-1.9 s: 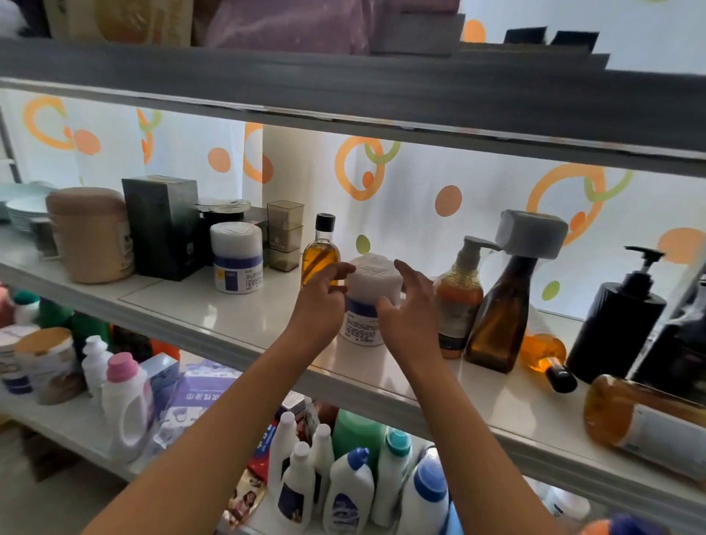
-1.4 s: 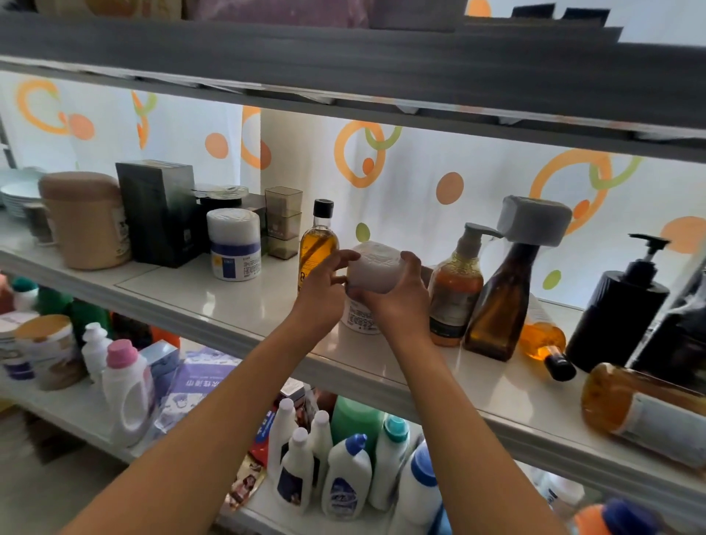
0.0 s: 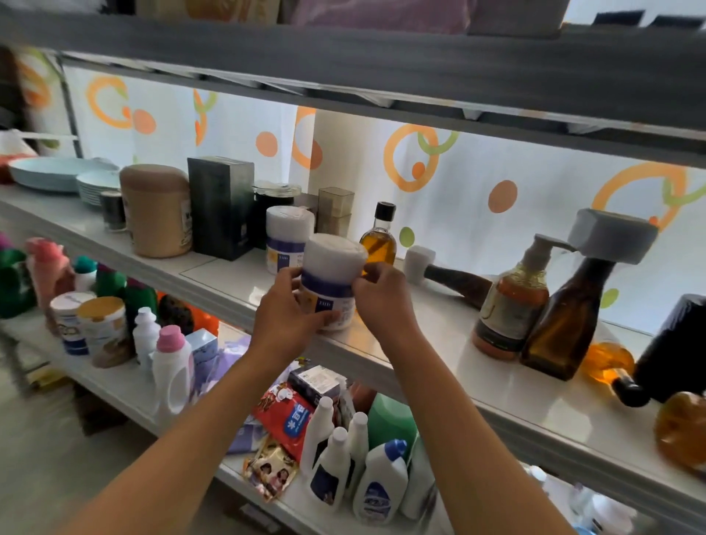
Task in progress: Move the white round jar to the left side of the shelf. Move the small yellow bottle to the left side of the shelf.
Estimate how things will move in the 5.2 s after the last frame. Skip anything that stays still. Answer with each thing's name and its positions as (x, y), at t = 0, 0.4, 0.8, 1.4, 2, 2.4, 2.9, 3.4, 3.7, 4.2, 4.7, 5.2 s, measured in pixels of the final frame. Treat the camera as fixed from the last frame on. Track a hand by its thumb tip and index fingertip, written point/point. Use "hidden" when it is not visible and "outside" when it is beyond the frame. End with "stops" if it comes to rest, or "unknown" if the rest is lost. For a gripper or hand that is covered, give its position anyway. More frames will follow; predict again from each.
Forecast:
white round jar with blue label: (330, 282) (325, 267) (329, 257) stops
small yellow bottle with black cap: (610, 365) (610, 365) (610, 365) (610, 365) (610, 365) (610, 365) (610, 365) (600, 355) (609, 347) (654, 360) (503, 309) (402, 313)
left hand: (340, 311)/(306, 270) (336, 292)/(307, 262) (341, 281)/(316, 260) (364, 245)/(366, 235) (486, 313)/(502, 292) (561, 322)/(578, 305) (578, 309)/(617, 305) (553, 312)/(574, 315) (549, 302)/(567, 308) (573, 326)/(590, 329) (524, 365)/(464, 289) (419, 315)/(386, 308)
right hand: (357, 284)/(357, 264) (350, 295)/(336, 268) (354, 291)/(343, 269) (420, 294)/(407, 273) (553, 332)/(535, 313) (624, 336)/(615, 326) (617, 358)/(637, 347) (605, 370)/(616, 357) (622, 351)/(634, 344) (637, 291)/(670, 275) (534, 227)/(567, 201) (436, 293)/(429, 283)

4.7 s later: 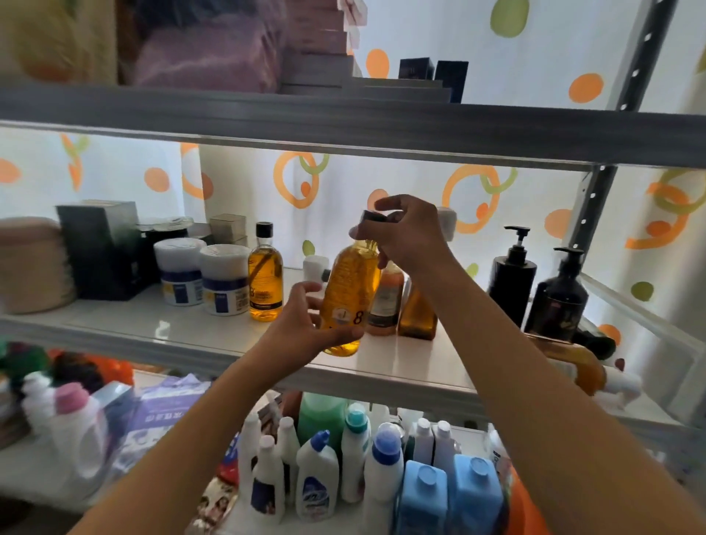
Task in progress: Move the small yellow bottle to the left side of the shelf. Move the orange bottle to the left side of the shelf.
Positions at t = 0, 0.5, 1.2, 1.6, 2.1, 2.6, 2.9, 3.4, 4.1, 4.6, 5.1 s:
small yellow bottle with black cap: (351, 292) (287, 314) (297, 324) (293, 314) (296, 306) stops
orange pump bottle with white label: (560, 367) (560, 367) (560, 367) (560, 367) (560, 367) (560, 367) (560, 367) (555, 366) (557, 368) (505, 362) (393, 334)
left hand: (363, 330)/(325, 283) (296, 312)/(273, 313) (281, 289)/(280, 318) (294, 312)/(281, 300) (287, 302)/(268, 290) (394, 320)/(390, 298) (458, 333)/(463, 316) (536, 348)/(533, 308) (555, 389)/(543, 335) (509, 386)/(485, 346) (399, 357)/(373, 327)
right hand: (348, 227)/(374, 204) (305, 291)/(303, 284) (315, 312)/(306, 309) (306, 308)/(302, 300) (326, 301)/(317, 297) (452, 308)/(434, 307) (541, 319)/(521, 315) (615, 350)/(594, 345) (601, 350)/(592, 350) (542, 339)/(529, 342) (422, 317)/(413, 315)

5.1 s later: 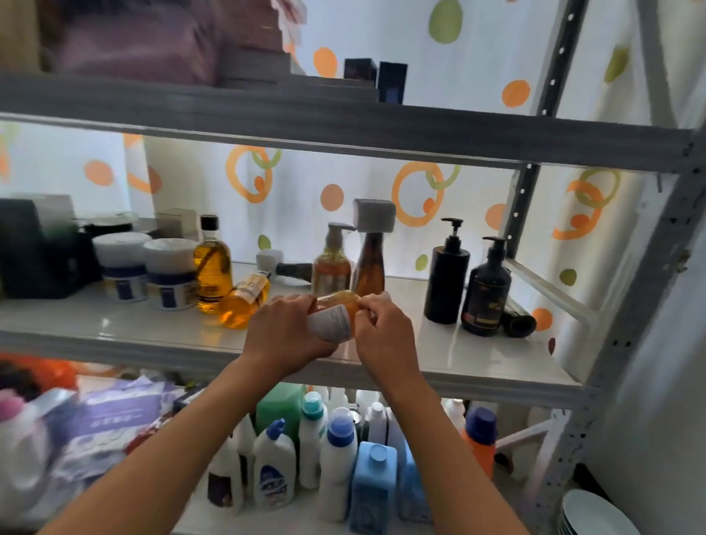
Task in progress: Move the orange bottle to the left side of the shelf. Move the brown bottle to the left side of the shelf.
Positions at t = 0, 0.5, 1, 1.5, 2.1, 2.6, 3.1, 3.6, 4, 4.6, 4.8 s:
orange pump bottle with white label: (333, 318) (265, 298) (266, 294) (277, 294) (284, 299) stops
brown bottle with foam-wrapped top: (297, 271) (297, 271) (297, 271) (297, 271) (297, 271) (297, 271) (297, 271) (297, 271) (297, 271) (286, 260) (297, 263)
left hand: (340, 339)/(317, 313) (287, 308)/(246, 295) (289, 307)/(248, 282) (292, 313)/(274, 297) (285, 311)/(270, 282) (281, 305)/(271, 280) (309, 269)/(320, 257) (326, 248)/(326, 238) (321, 250)/(326, 244) (321, 256)/(328, 251) (326, 262)/(332, 258)
right hand: (360, 301)/(353, 300) (290, 304)/(281, 297) (281, 291)/(277, 280) (289, 304)/(293, 285) (296, 303)/(297, 291) (300, 303)/(297, 291) (368, 263)/(360, 256) (405, 233)/(399, 224) (372, 239)/(365, 244) (353, 238)/(343, 224) (371, 257)/(356, 245)

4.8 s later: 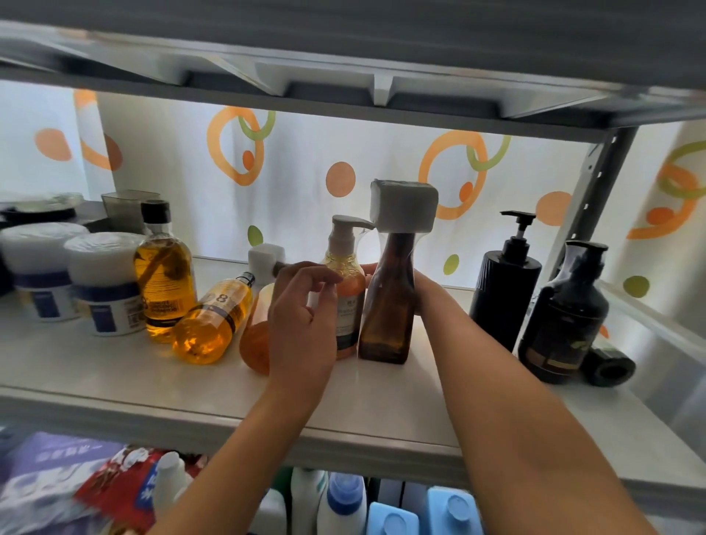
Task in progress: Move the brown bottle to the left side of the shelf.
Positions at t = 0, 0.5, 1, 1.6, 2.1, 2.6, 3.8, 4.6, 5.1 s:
brown bottle with foam-wrapped top: (289, 271) (420, 316) (427, 342) (436, 351) (434, 359) (448, 358) stops
dark bottle with green-edged label: (604, 362) (604, 362) (604, 362) (604, 362) (604, 362) (604, 362) (603, 354) (625, 373) (626, 387)
left hand: (329, 278)/(338, 272) (345, 290)/(355, 284) (357, 311)/(372, 306) (410, 349)/(432, 352) (432, 334)/(449, 330) (458, 295)/(462, 290) (452, 302)/(481, 304) (406, 289)/(424, 303) (295, 303)/(332, 309)
right hand: (392, 262)/(373, 246) (397, 293)/(400, 288) (421, 322)/(428, 313) (442, 351)/(449, 336) (442, 360)/(442, 342) (541, 350)/(553, 315) (599, 373)/(610, 356) (608, 401)/(650, 379) (495, 361)/(507, 340)

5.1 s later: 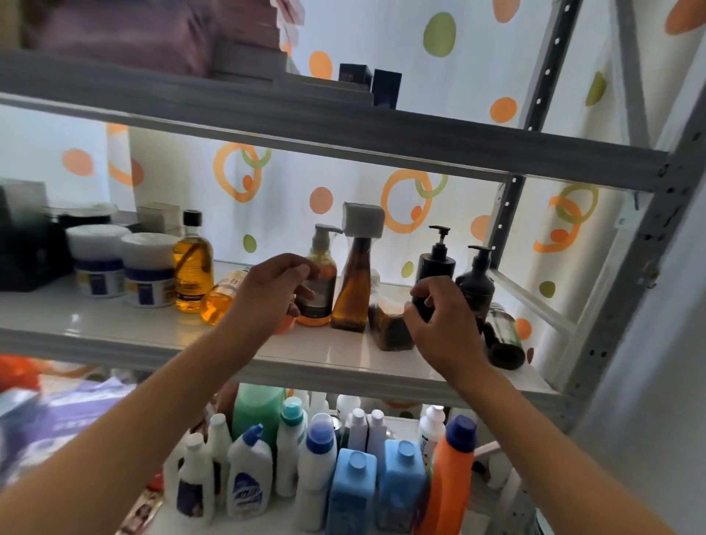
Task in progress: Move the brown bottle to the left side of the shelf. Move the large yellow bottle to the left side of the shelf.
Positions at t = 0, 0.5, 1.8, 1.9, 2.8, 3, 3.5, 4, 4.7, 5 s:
small yellow bottle with black cap: (224, 297) (224, 297) (228, 295) (229, 293) (218, 293) (214, 288) (215, 252) (222, 248) (230, 263) (230, 270)
left hand: (298, 265)/(317, 269) (192, 267)/(215, 269) (219, 280)/(206, 285) (233, 280)/(207, 295) (226, 282)/(205, 313) (216, 274)/(203, 307) (222, 274)/(203, 275) (239, 292)/(209, 280) (248, 313)/(212, 293) (246, 316)/(217, 301)
right hand: (408, 305)/(414, 293) (295, 297)/(296, 287) (259, 266)/(250, 263) (258, 264)/(247, 260) (256, 268)/(248, 271) (247, 260)/(246, 266) (224, 230)/(225, 250) (219, 233)/(225, 243) (207, 257)/(237, 254) (206, 270)/(238, 261)

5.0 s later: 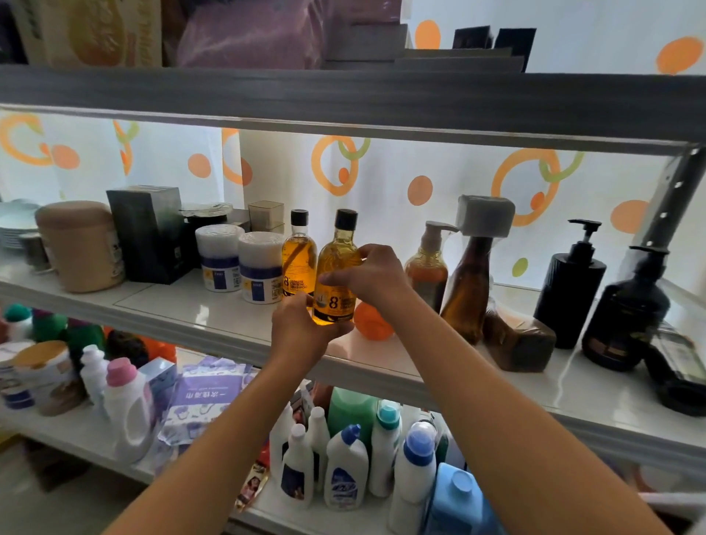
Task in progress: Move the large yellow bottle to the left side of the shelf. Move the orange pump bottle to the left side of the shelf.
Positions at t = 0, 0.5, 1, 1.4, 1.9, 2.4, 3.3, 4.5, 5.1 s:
small yellow bottle with black cap: (336, 272) (328, 283) (331, 267) (331, 265) (332, 258) stops
orange pump bottle with white label: (372, 319) (372, 319) (372, 319) (372, 319) (372, 319) (379, 307) (376, 297) (360, 279) (359, 284)
left hand: (353, 322)/(323, 303) (343, 318)/(312, 301) (340, 294)/(324, 305) (337, 291)/(327, 300) (347, 282)/(339, 303) (372, 280)/(364, 288) (385, 302)/(369, 310) (383, 330)/(345, 285) (392, 325)/(332, 289)
right hand: (316, 274)/(345, 263) (304, 285)/(333, 268) (316, 270)/(341, 261) (318, 270)/(340, 260) (363, 251)/(370, 248) (395, 279)/(398, 282) (377, 303)/(390, 320) (370, 300)/(378, 287) (343, 300)/(382, 257)

